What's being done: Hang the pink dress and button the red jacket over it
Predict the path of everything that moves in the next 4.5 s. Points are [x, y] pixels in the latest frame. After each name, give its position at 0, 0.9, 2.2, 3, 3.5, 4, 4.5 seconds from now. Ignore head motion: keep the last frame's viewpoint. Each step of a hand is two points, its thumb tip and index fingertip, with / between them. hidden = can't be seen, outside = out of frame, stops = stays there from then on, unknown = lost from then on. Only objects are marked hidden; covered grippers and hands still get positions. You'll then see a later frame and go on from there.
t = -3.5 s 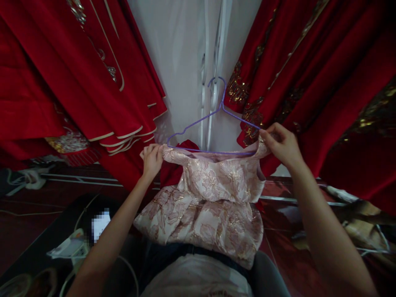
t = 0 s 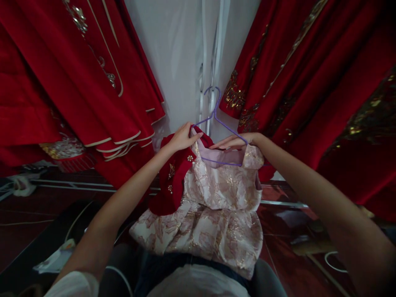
small red jacket: [173, 177] [173, 167] [222, 139] [225, 160] [218, 139] [215, 162] [210, 159]
pink brocade dress: [212, 209] [212, 209] [211, 212] [208, 220] stops
left hand: [202, 134]/[195, 130] [200, 136]/[197, 137] [191, 134]/[195, 130] [194, 148]/[191, 128] [183, 165]/[181, 157] [208, 154]/[207, 146] [205, 162]/[202, 154]
right hand: [221, 149]/[218, 152] [211, 143]/[208, 143] [304, 151]/[295, 148] [218, 173]/[210, 166] [252, 174]/[247, 162] [223, 190]/[214, 183] [217, 160]/[222, 149]

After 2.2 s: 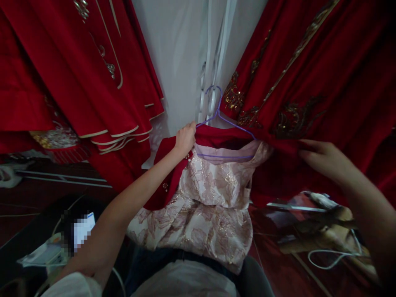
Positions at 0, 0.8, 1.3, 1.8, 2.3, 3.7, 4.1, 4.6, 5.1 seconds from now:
small red jacket: [220, 139] [221, 159] [216, 138] [213, 161] [207, 157] [209, 164] stops
left hand: [190, 131]/[194, 128] [192, 145]/[190, 126] [180, 162]/[178, 154] [205, 152]/[205, 144] [202, 160]/[200, 152] [205, 156]/[209, 154] [203, 157]/[205, 153] stops
right hand: [297, 154]/[288, 150] [214, 172]/[207, 165] [247, 174]/[242, 162] [219, 188]/[210, 181] [213, 159]/[219, 148] [216, 153]/[212, 148] [212, 154]/[207, 150] stops

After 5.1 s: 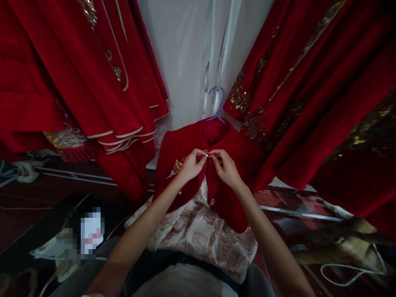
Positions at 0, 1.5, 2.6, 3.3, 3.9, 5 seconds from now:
left hand: [204, 157]/[206, 155] [212, 162]/[211, 162] [205, 172]/[205, 168] [202, 180]/[204, 179] [184, 167]/[178, 161] [186, 165]/[185, 161]
right hand: [214, 158]/[209, 155] [212, 160]/[214, 154] [221, 176]/[226, 171] [202, 184]/[208, 177] [216, 182]/[221, 176] [190, 162]/[190, 161]

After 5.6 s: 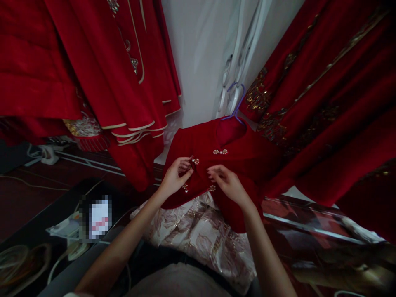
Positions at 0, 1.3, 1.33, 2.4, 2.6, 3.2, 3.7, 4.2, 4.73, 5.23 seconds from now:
left hand: [192, 172]/[191, 163] [201, 211]/[204, 204] [200, 208]/[202, 202] [194, 192]/[194, 188] [195, 193]/[195, 188] [194, 192]/[196, 189] [195, 209]/[199, 211] [198, 192]/[198, 190] [193, 164]/[196, 158] [196, 160]/[196, 161]
right hand: [213, 174]/[210, 172] [218, 203]/[214, 192] [215, 204]/[211, 192] [201, 189]/[200, 186] [202, 188]/[199, 186] [201, 188]/[199, 187] [214, 225]/[209, 224] [209, 198]/[206, 191] [223, 199]/[220, 193] [227, 199]/[223, 193]

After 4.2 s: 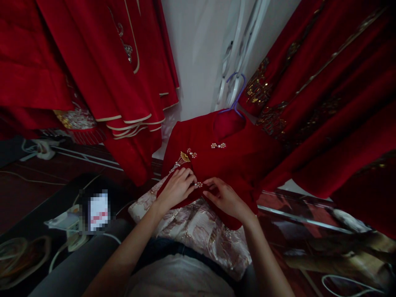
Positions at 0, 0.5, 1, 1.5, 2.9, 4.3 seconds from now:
small red jacket: [210, 164] [211, 166] [212, 166] [213, 167] [226, 134] [180, 158]
pink brocade dress: [196, 225] [196, 225] [196, 225] [196, 225] [196, 225] [217, 213]
left hand: [196, 185]/[196, 184] [191, 157]/[194, 152] [194, 154]/[194, 155] [222, 148]/[220, 145] [202, 139]/[196, 135] [202, 125]/[194, 132]
right hand: [206, 191]/[204, 185] [221, 191]/[217, 186] [224, 192]/[220, 186] [225, 192]/[221, 186] [248, 141]/[259, 131] [291, 147]/[287, 149]

